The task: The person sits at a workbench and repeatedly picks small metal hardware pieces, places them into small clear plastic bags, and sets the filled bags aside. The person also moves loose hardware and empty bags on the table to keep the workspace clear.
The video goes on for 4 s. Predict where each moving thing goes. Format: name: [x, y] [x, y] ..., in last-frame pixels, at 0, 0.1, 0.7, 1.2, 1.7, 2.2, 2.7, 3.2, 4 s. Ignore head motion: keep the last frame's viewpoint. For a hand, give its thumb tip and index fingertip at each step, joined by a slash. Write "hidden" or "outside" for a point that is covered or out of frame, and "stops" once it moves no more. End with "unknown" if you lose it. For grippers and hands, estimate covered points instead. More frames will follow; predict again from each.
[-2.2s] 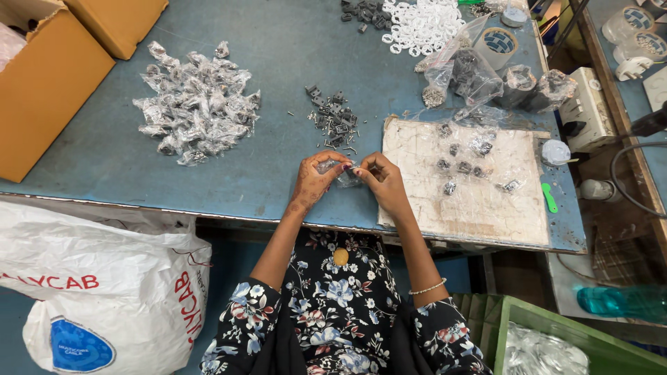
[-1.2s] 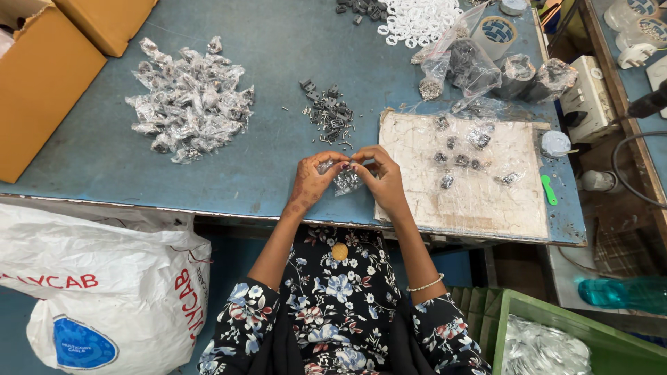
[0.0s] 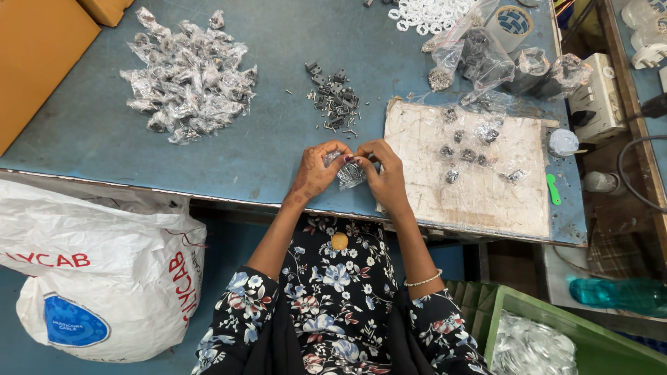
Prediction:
small clear bag of hardware: [351, 173] [350, 176] [353, 171] [348, 178] [347, 154] [345, 148] [351, 123] [301, 140] [329, 121]
left hand: [350, 157]/[348, 153] [349, 157]/[348, 154] [349, 157]/[351, 152] [345, 159]/[346, 155] [334, 137]/[334, 137] [328, 135]/[329, 133] [325, 126]/[327, 123] [307, 125]/[309, 123] [345, 124]/[348, 125]
right hand: [356, 158]/[359, 155] [356, 161]/[358, 156] [359, 154]/[360, 152] [354, 165]/[353, 160] [377, 144]/[376, 144] [355, 159]/[357, 143] [365, 124]/[366, 120] [321, 167]/[318, 150] [436, 177]/[451, 168]

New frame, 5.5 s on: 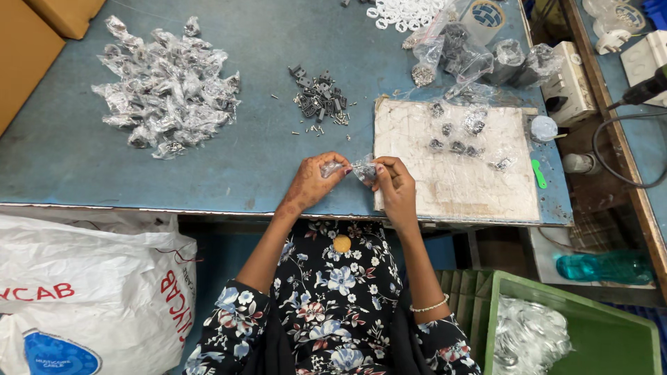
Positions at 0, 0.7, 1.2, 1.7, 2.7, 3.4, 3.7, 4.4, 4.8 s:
small clear bag of hardware: [329, 169] [332, 170] [329, 170] [331, 170] [315, 166] hidden hidden hidden hidden
small clear bag of hardware: [365, 171] [361, 172] [358, 177] [357, 178] [334, 175] [329, 175] [324, 174] [332, 164] [348, 150]
left hand: [350, 171]/[347, 166] [346, 166]/[346, 166] [353, 172]/[347, 173] [355, 172]/[354, 168] [334, 160]/[334, 160] [332, 156]/[332, 152] [327, 157]/[328, 152] [334, 146]/[334, 142] [343, 141]/[345, 136]
right hand: [378, 168]/[373, 164] [371, 172]/[373, 166] [371, 177]/[372, 171] [370, 171]/[373, 167] [345, 163]/[345, 157] [341, 156]/[341, 154] [335, 158]/[334, 157] [338, 150]/[333, 146] [350, 121]/[353, 125]

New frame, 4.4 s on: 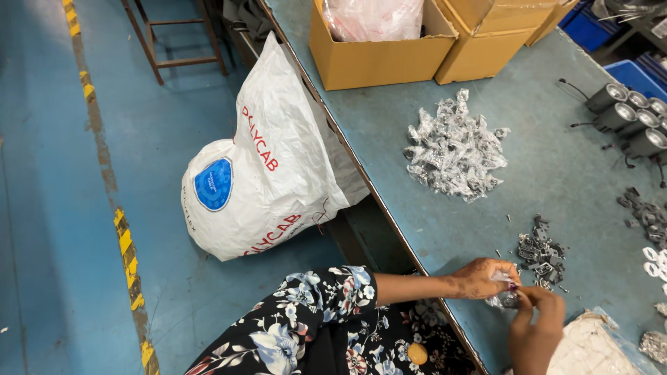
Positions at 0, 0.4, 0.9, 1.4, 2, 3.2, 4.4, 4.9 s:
small clear bag of hardware: [505, 299] [519, 304] [509, 299] [512, 296] [511, 294] [536, 291] [534, 278] [536, 284]
left hand: [515, 289]/[516, 286] [530, 297]/[532, 294] [522, 292]/[526, 288] [521, 286]/[524, 284] [523, 281]/[523, 282] [510, 265]/[510, 261] [511, 264]/[517, 254] [520, 284]/[521, 270]
right hand: [523, 297]/[525, 291] [538, 288]/[535, 293] [530, 298]/[527, 290] [535, 295]/[532, 287] [532, 291]/[534, 287] [557, 292]/[557, 294] [555, 292]/[550, 288] [554, 295]/[555, 297]

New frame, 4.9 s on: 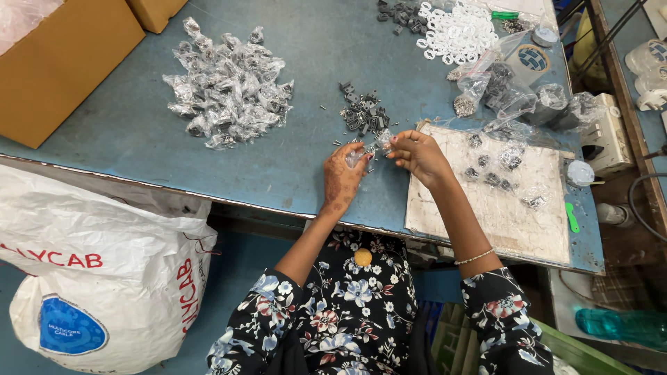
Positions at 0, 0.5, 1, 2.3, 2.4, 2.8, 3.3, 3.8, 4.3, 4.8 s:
small clear bag of hardware: [379, 144] [379, 140] [380, 143] [378, 154] [369, 157] [345, 168] [339, 196] hidden hidden hidden
round golden biscuit: [363, 257] [363, 257] [363, 257] [363, 257] [363, 257] [360, 265] [358, 272] [443, 374] hidden hidden
left hand: [370, 155]/[363, 144] [371, 157]/[363, 142] [361, 151]/[361, 145] [349, 145]/[354, 152] [356, 150]/[354, 155] [346, 150]/[337, 155] [336, 174]/[335, 180] [344, 245]/[339, 246] [355, 263]/[354, 254] outside/[462, 358]
right hand: [396, 139]/[397, 139] [398, 140]/[392, 143] [394, 145]/[397, 144] [392, 150]/[394, 149] [383, 153]/[386, 149] [365, 263]/[363, 251] [370, 272]/[373, 265] [479, 333]/[480, 339] outside [534, 234]/[546, 223]

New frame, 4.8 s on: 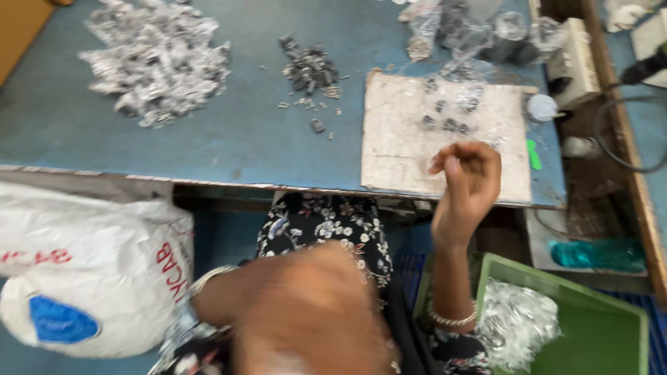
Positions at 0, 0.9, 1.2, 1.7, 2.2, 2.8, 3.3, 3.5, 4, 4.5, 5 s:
small clear bag of hardware: [449, 69] [453, 72] [422, 92] [321, 141] [313, 133] [319, 137] [321, 146] [315, 146] [294, 118] [291, 99] [300, 87]
small clear bag of hardware: [430, 85] [430, 85] [400, 101] stops
left hand: [340, 326]/[356, 296] [309, 180]/[309, 199] [281, 119]/[292, 136] [313, 138]/[311, 136] [296, 127]/[293, 131] [286, 120]/[294, 111] [300, 130]/[300, 126] [299, 129]/[298, 127] [271, 104]/[269, 109] [273, 80]/[283, 82] [284, 77]/[284, 70]
right hand: [452, 166]/[464, 152] [460, 63]/[456, 64] [408, 89]/[403, 88] [324, 131]/[324, 128] [314, 125]/[314, 118] [314, 127]/[313, 124] [307, 131]/[309, 128] [309, 133]/[311, 130] [342, 116]/[342, 113] [292, 95]/[288, 82] [297, 73]/[297, 76]

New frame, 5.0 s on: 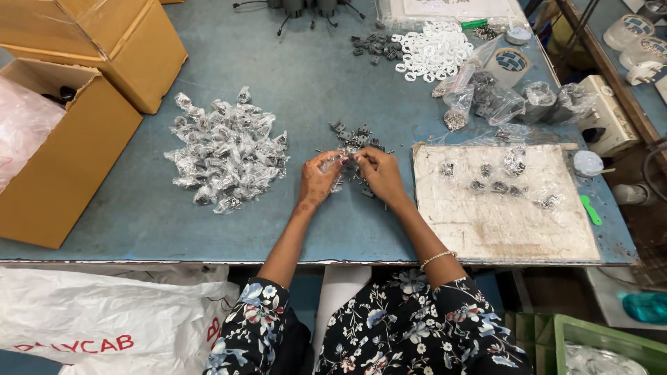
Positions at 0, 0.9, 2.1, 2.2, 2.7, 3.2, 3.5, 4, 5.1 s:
small clear bag of hardware: [349, 164] [351, 155] [335, 166] [330, 175] hidden hidden hidden hidden hidden
left hand: [344, 161]/[342, 154] [341, 156]/[342, 148] [335, 152]/[342, 147] [334, 152]/[343, 149] [330, 155]/[345, 147] [213, 245]/[226, 249] [105, 268]/[121, 277] [137, 277]/[140, 279] [144, 272]/[142, 272]
right hand: [357, 158]/[356, 160] [363, 152]/[362, 150] [355, 151]/[346, 133] [342, 164]/[328, 146] [326, 175]/[311, 164] [313, 203]/[314, 171] [321, 178]/[323, 162] [326, 165]/[329, 162] [342, 161]/[342, 166]

